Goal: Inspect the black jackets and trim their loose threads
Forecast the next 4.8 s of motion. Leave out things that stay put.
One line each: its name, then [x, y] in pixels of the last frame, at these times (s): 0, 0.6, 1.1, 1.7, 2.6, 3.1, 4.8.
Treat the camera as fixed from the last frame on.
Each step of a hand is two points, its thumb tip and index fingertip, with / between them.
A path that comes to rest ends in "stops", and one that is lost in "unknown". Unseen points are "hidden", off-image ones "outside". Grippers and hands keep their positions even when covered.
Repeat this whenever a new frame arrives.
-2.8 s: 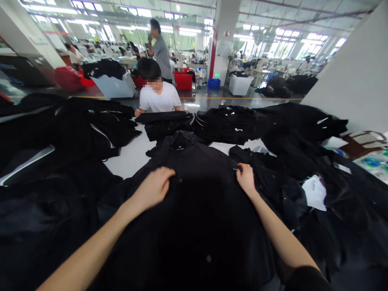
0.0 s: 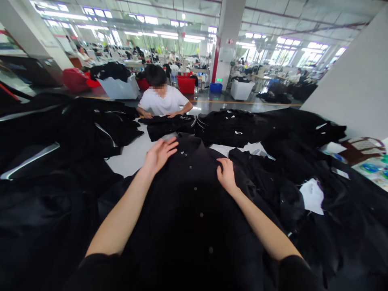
black button-up jacket: [191, 212] [189, 222] [189, 226] [191, 236] [189, 269] [188, 278] [198, 280]
left hand: [166, 143]/[174, 142] [185, 172]/[187, 172] [191, 181]/[192, 181] [197, 191]/[198, 192] [186, 207]/[186, 209] [172, 207]/[175, 203] [190, 256]/[194, 242]
right hand: [220, 168]/[216, 161] [185, 170]/[191, 173] [196, 178]/[193, 187] [202, 190]/[198, 197] [210, 194]/[211, 204] [244, 191]/[235, 189] [230, 219]/[224, 224]

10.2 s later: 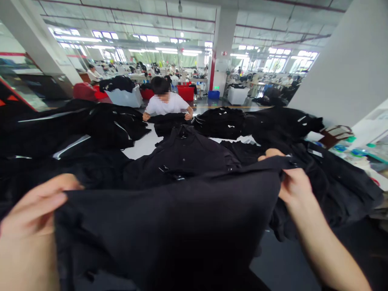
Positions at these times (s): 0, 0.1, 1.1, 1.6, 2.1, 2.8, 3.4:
black button-up jacket: [173, 234] [181, 238] [191, 222] [189, 214] [186, 220] [180, 217] [181, 222]
right hand: [274, 161]/[268, 162] [260, 166]/[256, 170] [246, 175]/[242, 181] [286, 166]/[279, 166] [210, 211]/[203, 209] [220, 208]/[217, 217] [224, 210]/[219, 211]

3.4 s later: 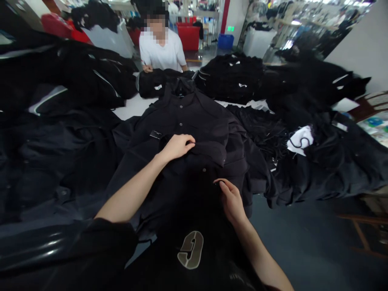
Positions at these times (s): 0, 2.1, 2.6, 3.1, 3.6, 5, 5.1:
black button-up jacket: [173, 190] [179, 176] [176, 175] [176, 168] [174, 167] [178, 172] [179, 171]
left hand: [193, 145]/[194, 142] [124, 140]/[127, 138] [215, 176]/[220, 174] [212, 172]/[213, 175] [212, 172]/[214, 175] [220, 157]/[220, 160] [220, 159]/[219, 161]
right hand: [220, 182]/[214, 182] [237, 162]/[236, 176] [223, 171]/[218, 182] [216, 176]/[212, 169] [215, 173]/[214, 173] [218, 163]/[216, 163] [217, 163]/[215, 163]

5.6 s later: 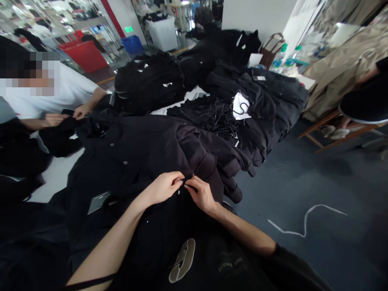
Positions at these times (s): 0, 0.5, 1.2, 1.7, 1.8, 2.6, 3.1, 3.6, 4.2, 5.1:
black button-up jacket: [145, 226] [147, 225] [148, 226] [144, 234] [142, 234] [149, 231] [153, 229] [153, 226] [150, 228] [150, 229]
left hand: [182, 181]/[184, 184] [183, 180]/[184, 184] [183, 184]/[189, 181] [179, 183]/[185, 182] [179, 182]/[185, 180] [157, 181]/[156, 184] [160, 179]/[157, 184] [164, 177]/[162, 181] [168, 179]/[169, 183] [169, 183]/[168, 184]
right hand: [186, 186]/[183, 186] [186, 185]/[184, 186] [188, 184]/[185, 174] [187, 184]/[180, 181] [185, 183]/[180, 182] [185, 162]/[183, 161] [178, 185]/[172, 178] [178, 182]/[177, 181] [174, 183]/[173, 183] [172, 181]/[172, 183]

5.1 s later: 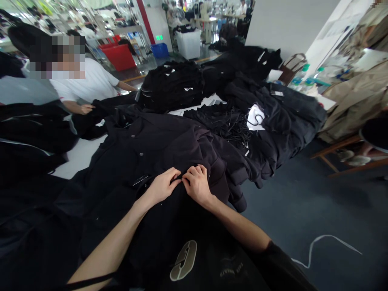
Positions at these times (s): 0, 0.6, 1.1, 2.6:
black button-up jacket: [158, 218] [160, 218] [157, 220] [166, 218]
left hand: [179, 179]/[179, 180] [177, 178]/[177, 177] [180, 174]/[181, 176] [199, 176]/[196, 181]
right hand: [183, 178]/[182, 179] [206, 171]/[205, 162] [207, 177]/[208, 175] [201, 180]/[205, 189]

